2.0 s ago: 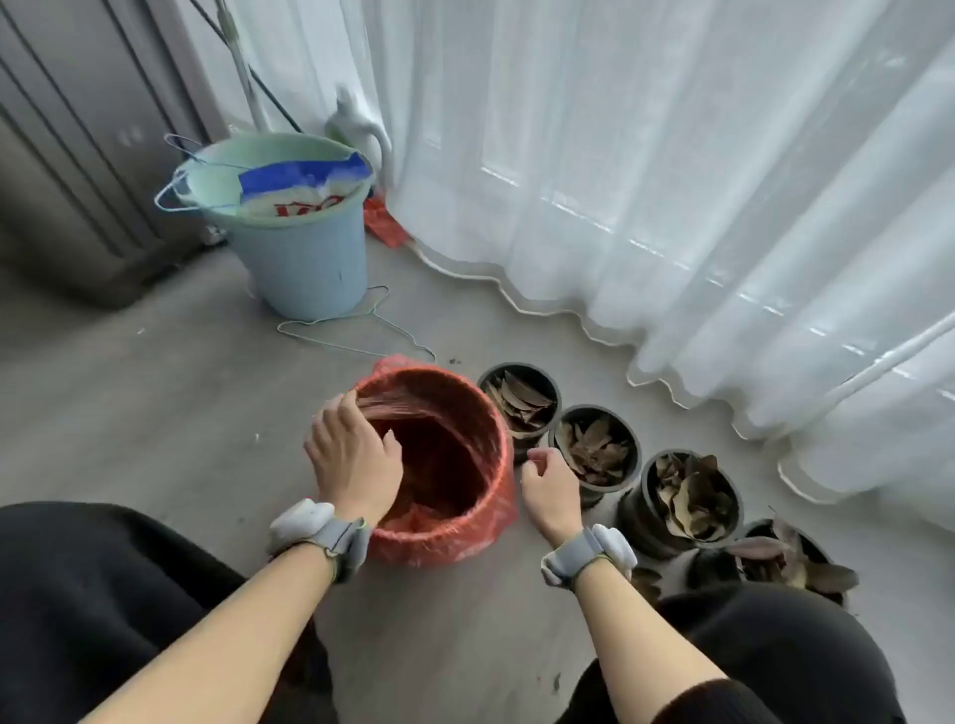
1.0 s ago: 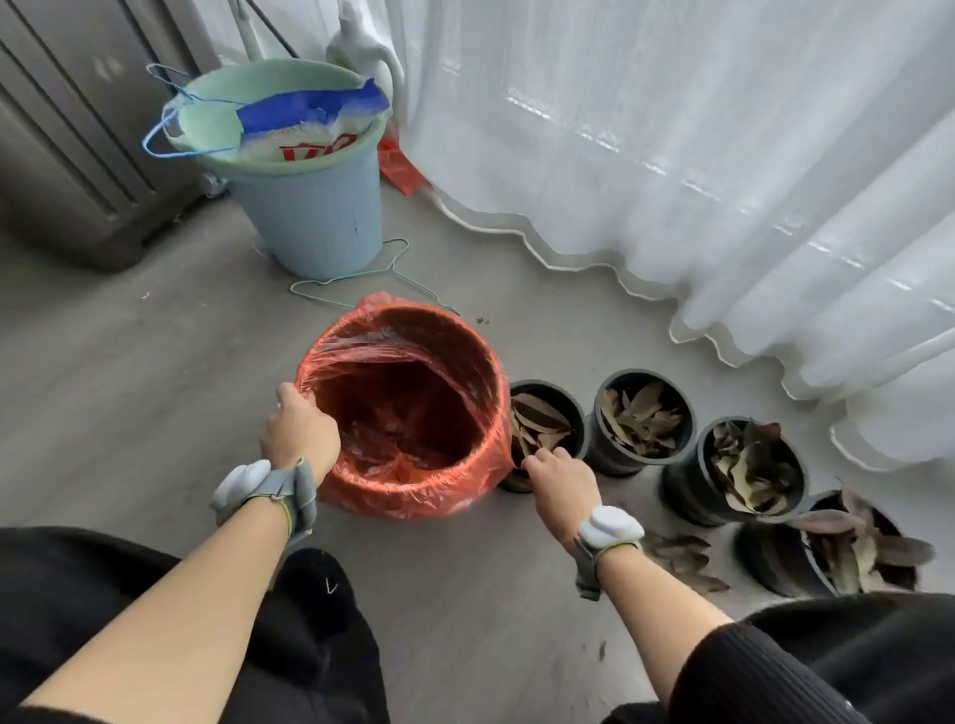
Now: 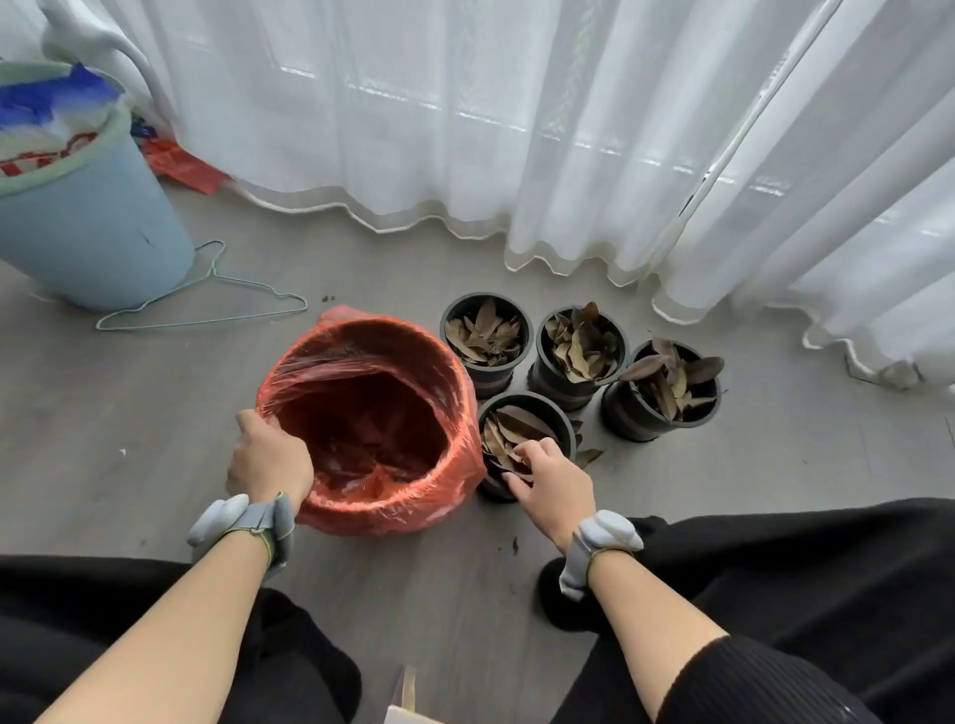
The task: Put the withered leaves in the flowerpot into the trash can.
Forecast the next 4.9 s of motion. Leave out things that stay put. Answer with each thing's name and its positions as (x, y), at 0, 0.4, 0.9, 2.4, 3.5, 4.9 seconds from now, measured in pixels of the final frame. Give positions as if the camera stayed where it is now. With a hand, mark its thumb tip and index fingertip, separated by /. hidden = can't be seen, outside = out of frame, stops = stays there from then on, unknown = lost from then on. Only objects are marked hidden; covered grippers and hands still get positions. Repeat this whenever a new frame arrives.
bunch of withered leaves: hidden (520, 430) (510, 433) (390, 445) (390, 445) hidden
bunch of withered leaves: hidden hidden hidden hidden (446, 358) (364, 447)
right hand: (506, 471)/(517, 450) (481, 464)/(485, 445) (514, 444)/(513, 436) (480, 445)/(496, 420) (441, 344)/(448, 341) (517, 432)/(516, 427)

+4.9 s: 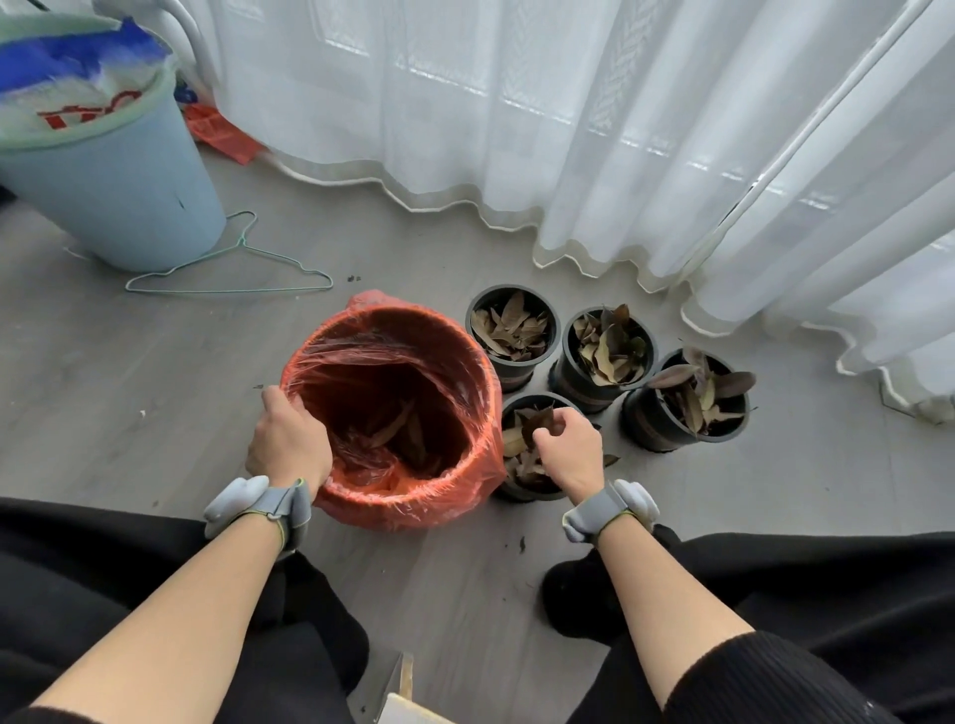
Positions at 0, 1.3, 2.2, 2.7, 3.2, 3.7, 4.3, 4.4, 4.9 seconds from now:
bunch of withered leaves: (537, 422) (392, 438) hidden hidden hidden hidden hidden hidden hidden
bunch of withered leaves: hidden hidden (526, 429) (544, 343) (404, 434) stops
bunch of withered leaves: hidden hidden hidden hidden hidden hidden (524, 437) (527, 435) (552, 411)
right hand: (542, 431)/(541, 425) (540, 417)/(546, 397) (534, 427)/(529, 416) (548, 333)/(551, 327) (525, 357)/(524, 347) (514, 436)/(533, 413) (531, 426)/(532, 414) (538, 425)/(538, 415) (563, 412)/(565, 411)

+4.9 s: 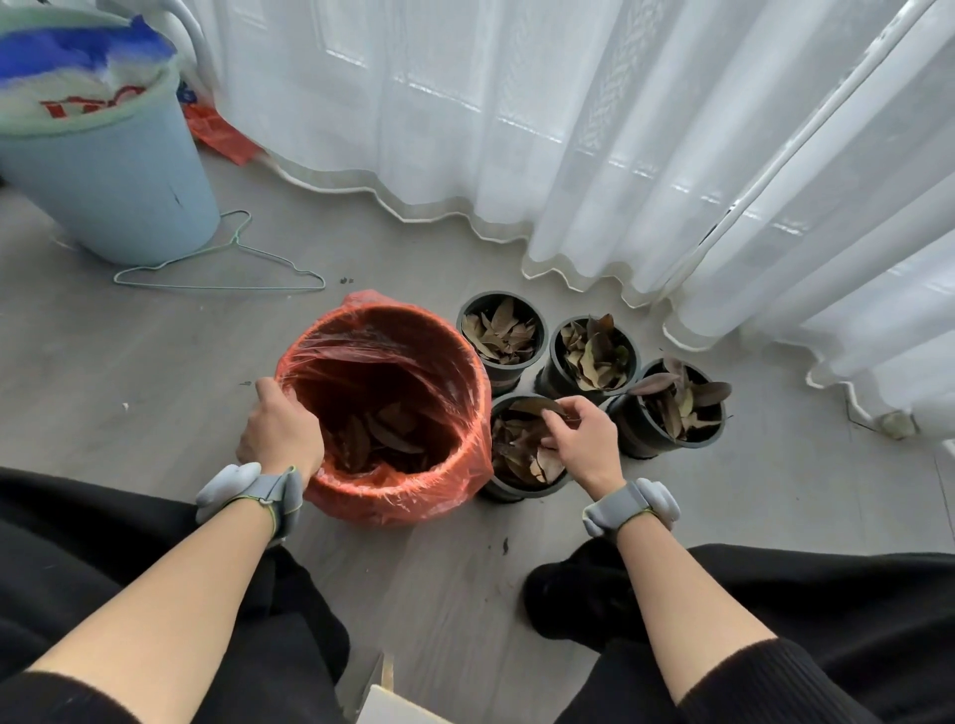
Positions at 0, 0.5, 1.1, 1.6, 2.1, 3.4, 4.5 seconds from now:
bunch of withered leaves: (534, 413) (470, 331) (385, 432) (385, 432) (385, 432) hidden hidden
bunch of withered leaves: hidden hidden hidden (508, 440) (523, 430) (388, 430) (388, 430)
right hand: (545, 411)/(547, 410) (482, 324)/(485, 322) (510, 465)/(522, 429) (509, 456)/(514, 443) (528, 418)/(533, 413) (528, 351)/(527, 348) (521, 438)/(529, 433)

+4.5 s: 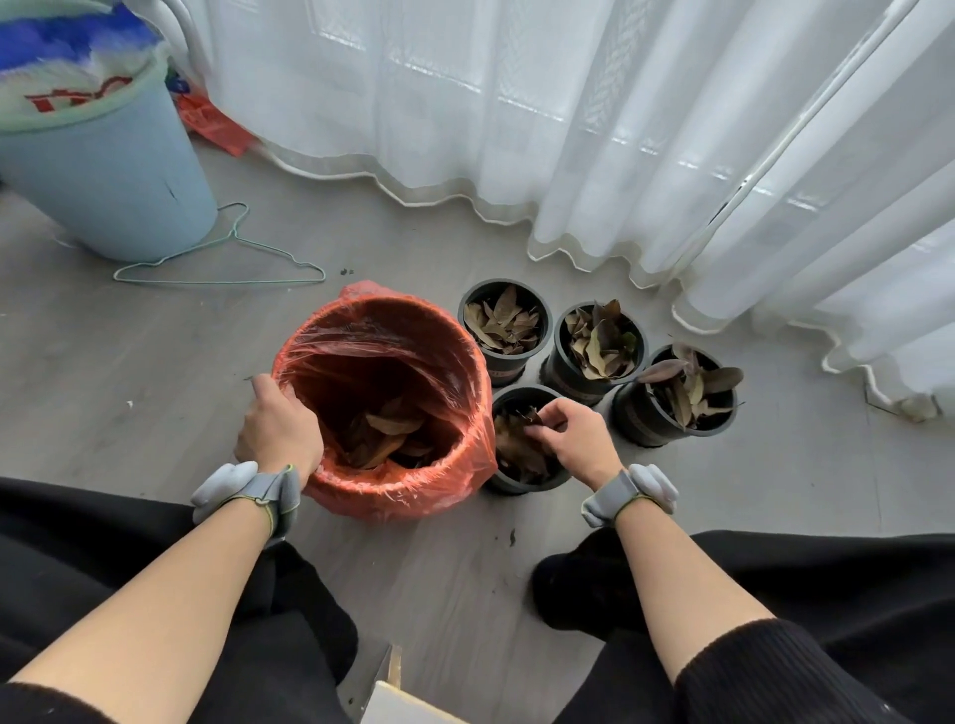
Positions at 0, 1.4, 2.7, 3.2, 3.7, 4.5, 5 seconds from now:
bunch of withered leaves: (521, 437) (553, 376) (378, 442) (378, 442) hidden hidden hidden
bunch of withered leaves: hidden hidden (512, 449) (530, 433) (453, 344) (369, 425) (369, 425)
left hand: (282, 389)/(272, 399) (285, 389)/(278, 398) (281, 386)/(271, 396) (285, 389)/(269, 396) (287, 390)/(277, 399) (312, 318)/(300, 318) (288, 286)/(279, 300)
right hand: (527, 430)/(535, 425) (561, 353)/(571, 351) (524, 454)/(524, 444) (541, 414)/(552, 415) (460, 329)/(470, 324) (457, 324)/(452, 342) (452, 305)/(454, 316)

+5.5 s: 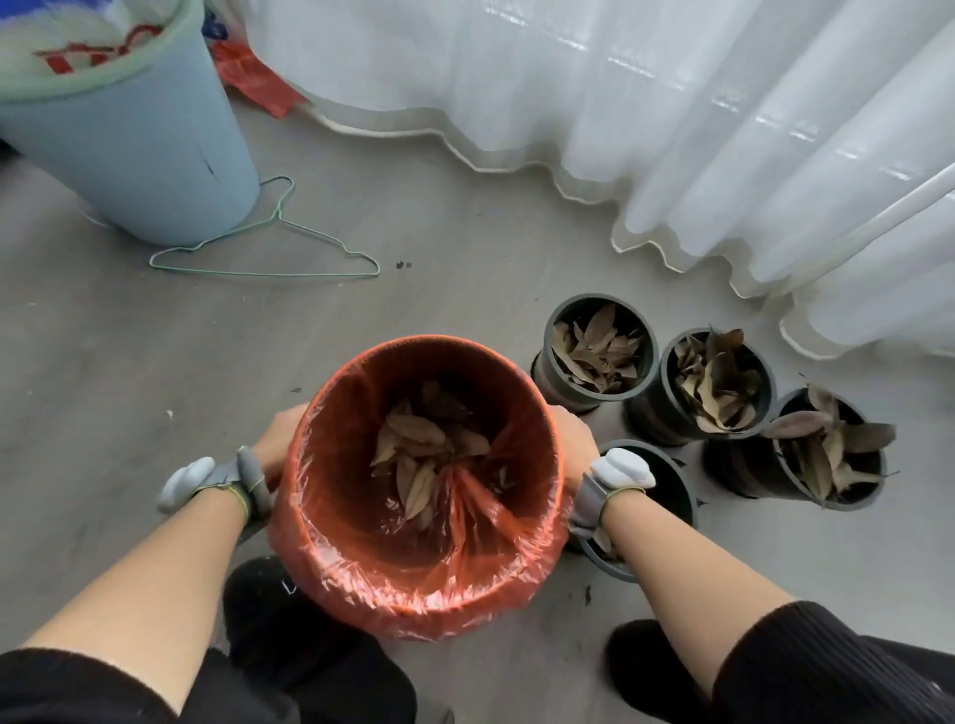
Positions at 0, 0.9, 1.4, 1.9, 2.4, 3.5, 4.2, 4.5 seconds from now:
trash can lined with red bag: (422, 484) (444, 484) (442, 486) (455, 496) stops
bunch of withered leaves: hidden hidden (618, 508) (660, 524) (688, 466) (492, 458) stops
bunch of withered leaves: hidden hidden hidden hidden hidden hidden (606, 477) (642, 450)
left hand: (325, 431)/(333, 440) (327, 411)/(329, 392) (322, 415)/(325, 399) (330, 436)/(329, 415) (330, 436)/(329, 414) (331, 431)/(329, 412) (324, 432)/(321, 412) (330, 435)/(329, 414)
right hand: (530, 416)/(529, 422) (607, 539)/(598, 471) (636, 511)/(629, 502) (676, 503)/(691, 505) (704, 455)/(718, 457) (595, 547)/(615, 490) (622, 520)/(628, 506) (648, 502)/(654, 484)

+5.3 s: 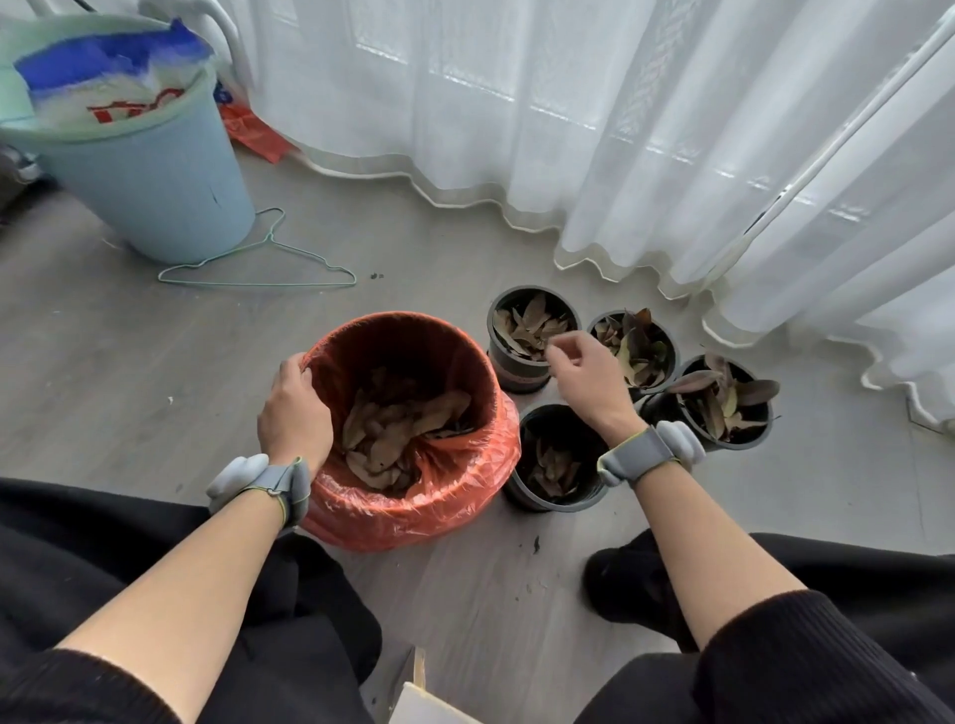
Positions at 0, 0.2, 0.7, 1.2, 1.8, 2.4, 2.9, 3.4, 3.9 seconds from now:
bunch of withered leaves: hidden hidden hidden (553, 438) (586, 364) (392, 446) stops
right hand: (549, 348)/(546, 346) (539, 442)/(555, 420) (523, 454)/(529, 444) (550, 432)/(558, 433) (588, 362)/(578, 357) (501, 349)/(502, 344) (526, 479)/(545, 442) (529, 487)/(535, 474) (549, 472)/(546, 464)

